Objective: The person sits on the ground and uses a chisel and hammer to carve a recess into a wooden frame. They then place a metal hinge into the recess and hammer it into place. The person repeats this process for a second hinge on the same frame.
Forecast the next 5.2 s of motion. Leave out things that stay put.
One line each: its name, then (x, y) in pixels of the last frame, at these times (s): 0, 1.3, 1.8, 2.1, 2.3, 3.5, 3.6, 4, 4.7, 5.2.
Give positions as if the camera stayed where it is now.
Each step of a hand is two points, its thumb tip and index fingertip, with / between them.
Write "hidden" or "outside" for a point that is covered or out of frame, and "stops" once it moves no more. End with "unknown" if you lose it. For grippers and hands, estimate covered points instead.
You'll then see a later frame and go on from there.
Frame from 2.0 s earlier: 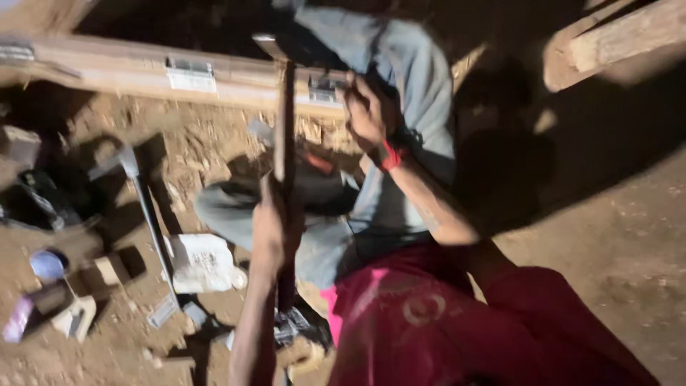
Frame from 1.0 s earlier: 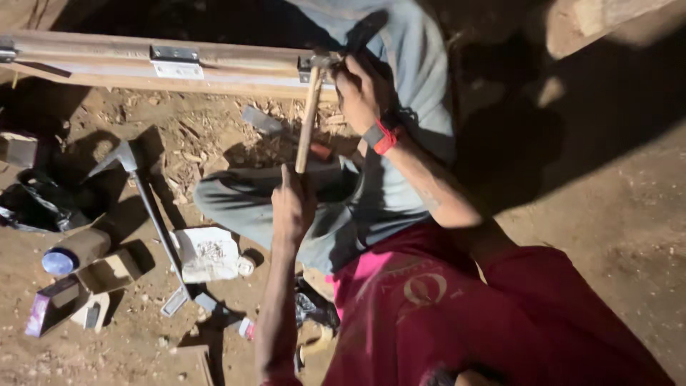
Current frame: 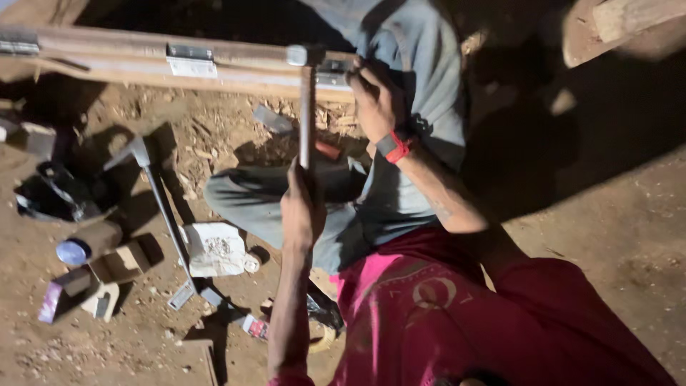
wooden-handled hammer: (307, 134) (177, 357) (172, 346) (294, 113) (287, 135) (336, 185) stops
wooden frame with pale panel and hinges: (188, 62) (177, 66) (179, 59) (173, 29) (172, 22) (217, 58) (195, 54) (172, 45) (172, 45) (243, 53)
left hand: (314, 183)/(291, 151) (288, 261)/(281, 213) (290, 211)/(276, 193) (317, 173)/(303, 157) (320, 189)/(310, 174) (219, 206)/(221, 207) (231, 207)/(218, 210) (181, 203)/(176, 205) (328, 106)/(314, 88) (338, 76)/(332, 36)
right hand: (357, 86)/(351, 74) (352, 91)/(345, 83) (356, 80)/(353, 69) (362, 60)/(355, 46) (357, 66)/(347, 39) (364, 57)/(362, 14) (384, 47)/(394, 3) (366, 87)/(360, 62) (353, 103)/(341, 86) (376, 8)/outside

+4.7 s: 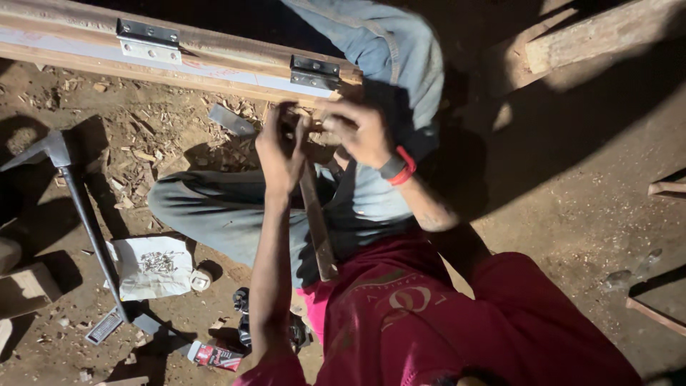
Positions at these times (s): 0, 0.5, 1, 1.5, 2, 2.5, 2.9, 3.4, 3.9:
wooden-handled hammer: (312, 198) (312, 198) (313, 201) (309, 188) (285, 158) (310, 132) (317, 130) (307, 129) (302, 118)
wooden frame with pale panel and hinges: (150, 48) (220, 63) (215, 72) (158, 56) (153, 53) stops
left hand: (307, 121)/(295, 103) (312, 92)/(310, 57) (311, 124)/(310, 114) (318, 187)/(299, 163) (305, 220)/(280, 185) (309, 185)/(287, 152) (313, 181)/(295, 151) (308, 185)/(291, 150) (296, 191)/(279, 158)
right hand: (331, 119)/(321, 104) (352, 36)/(358, 26) (355, 41)/(359, 30) (344, 69)/(341, 61) (341, 73)/(341, 49) (338, 74)/(350, 38) (339, 76)/(348, 45) (336, 69)/(345, 35) (347, 91)/(363, 34)

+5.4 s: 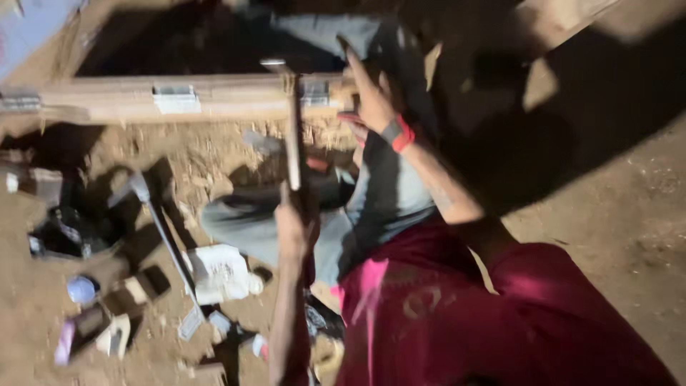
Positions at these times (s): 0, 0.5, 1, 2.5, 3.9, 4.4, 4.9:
wooden-handled hammer: (294, 150) (299, 155) (301, 153) (334, 187) (319, 181) stops
wooden frame with pale panel and hinges: (177, 100) (179, 100) (178, 100) (219, 95) (146, 92) (174, 91) (162, 93)
left hand: (307, 199)/(297, 185) (310, 191)/(299, 184) (314, 189)/(301, 184) (353, 179)/(355, 179) (98, 110)/(73, 119) unknown
right hand: (363, 91)/(350, 45) (357, 94)/(341, 42) (358, 91)/(350, 47) (314, 78)/(293, 38) (152, 84)/(152, 66) (169, 63)/(164, 55) (211, 60)/(183, 26)

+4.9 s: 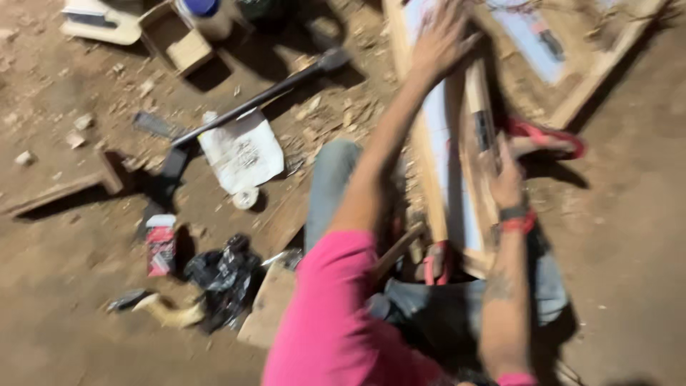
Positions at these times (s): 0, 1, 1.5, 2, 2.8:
wooden frame with pale panel and hinges: (450, 118) (476, 101) (486, 138) outside outside
left hand: (485, 43)/outside (463, 183)/(467, 186) (458, 207)/(470, 215) (551, 234)/(553, 173) outside
right hand: (482, 159)/(503, 134) (509, 232)/(536, 222) (528, 270)/(549, 264) (610, 385)/(625, 368) outside

